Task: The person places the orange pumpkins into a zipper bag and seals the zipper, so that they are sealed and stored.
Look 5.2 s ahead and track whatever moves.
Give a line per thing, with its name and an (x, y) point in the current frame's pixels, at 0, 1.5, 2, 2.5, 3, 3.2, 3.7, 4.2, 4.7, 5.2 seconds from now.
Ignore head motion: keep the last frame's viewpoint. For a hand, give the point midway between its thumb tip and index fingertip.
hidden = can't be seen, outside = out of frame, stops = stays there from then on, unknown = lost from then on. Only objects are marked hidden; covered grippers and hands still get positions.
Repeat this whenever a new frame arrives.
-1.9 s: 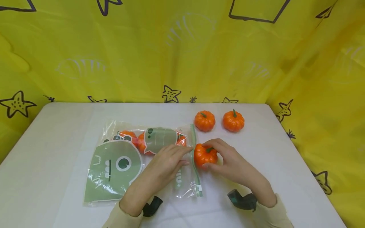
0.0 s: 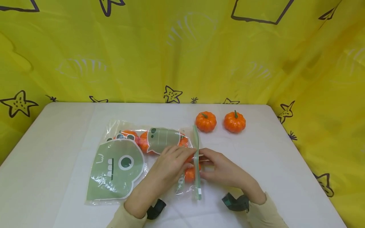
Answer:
small orange pumpkin: (191, 170) (182, 161) (182, 163) stops
small orange pumpkin: (206, 122) (206, 122) (206, 122) (205, 122) (205, 122) (206, 124) (212, 133) (209, 142) (207, 150) (208, 157)
left hand: (197, 158) (188, 159) (190, 157) (189, 155) (188, 153) stops
right hand: (197, 165) (214, 142) (214, 129) (209, 122) (207, 122) (208, 123) (214, 132) (212, 142) (208, 151) (208, 157)

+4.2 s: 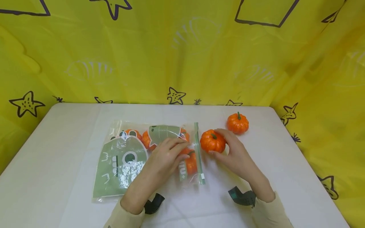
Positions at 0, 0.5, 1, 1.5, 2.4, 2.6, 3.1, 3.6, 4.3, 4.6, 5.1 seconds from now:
small orange pumpkin: (187, 163) (187, 163) (186, 164) (184, 164) hidden hidden (163, 161) (159, 161) (154, 162) (151, 163) (148, 163)
small orange pumpkin: (213, 142) (210, 150) (211, 157) (208, 160) (201, 161) (199, 162) (194, 164) (188, 164) (184, 165) (181, 165) hidden
right hand: (215, 143) (211, 151) (211, 158) (208, 160) (208, 160) (207, 161) (205, 161) (205, 168) (203, 171) stops

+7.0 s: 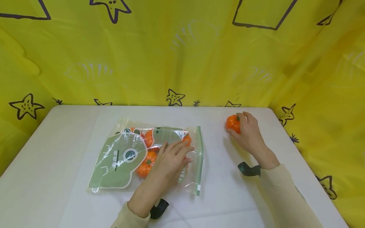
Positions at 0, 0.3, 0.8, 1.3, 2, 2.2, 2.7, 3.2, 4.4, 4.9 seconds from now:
small orange pumpkin: (236, 125) (235, 124) (235, 124) (235, 124) (232, 127) (231, 128) (228, 134) (226, 143) (222, 147) (216, 151)
right hand: (237, 123) (237, 123) (239, 122) (237, 121) (236, 124) (234, 126) (228, 130) (224, 141) (220, 146) (213, 150)

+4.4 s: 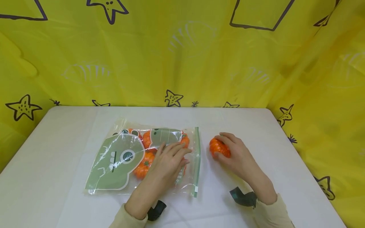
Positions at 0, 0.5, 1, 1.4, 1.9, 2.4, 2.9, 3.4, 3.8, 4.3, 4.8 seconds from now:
small orange pumpkin: (144, 165) (144, 165) (144, 165) (144, 165) (143, 166) (139, 168) (138, 169) (131, 169) hidden hidden hidden
small orange pumpkin: hidden hidden hidden hidden hidden hidden hidden (153, 167) (146, 167) stops
small orange pumpkin: (220, 148) (213, 152) (206, 158) (199, 163) (198, 165) (193, 167) (191, 167) (183, 168) (176, 167) hidden hidden
right hand: (218, 147) (211, 150) (204, 155) (202, 158) (200, 164) (195, 166) (202, 168) (201, 172) (195, 172) (194, 169) (205, 161)

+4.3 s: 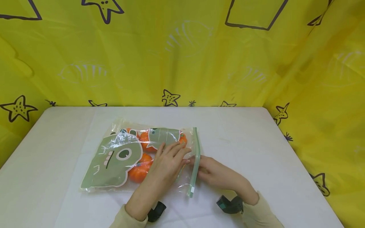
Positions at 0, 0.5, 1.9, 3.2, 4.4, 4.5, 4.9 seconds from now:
small orange pumpkin: (140, 168) (141, 168) (149, 168) (143, 164) (145, 166) (146, 167) (147, 168)
small orange pumpkin: hidden hidden (173, 159) (166, 155) (168, 157) stops
left hand: (192, 156) (194, 160) (200, 167) (191, 167) (195, 170) stops
right hand: (191, 168) (202, 160) (201, 152) (195, 172) (198, 169) (197, 167) (196, 159)

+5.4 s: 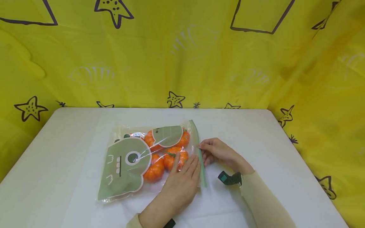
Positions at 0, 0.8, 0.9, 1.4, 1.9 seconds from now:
right hand: (200, 150) (201, 138) (201, 137) (202, 130) (203, 127)

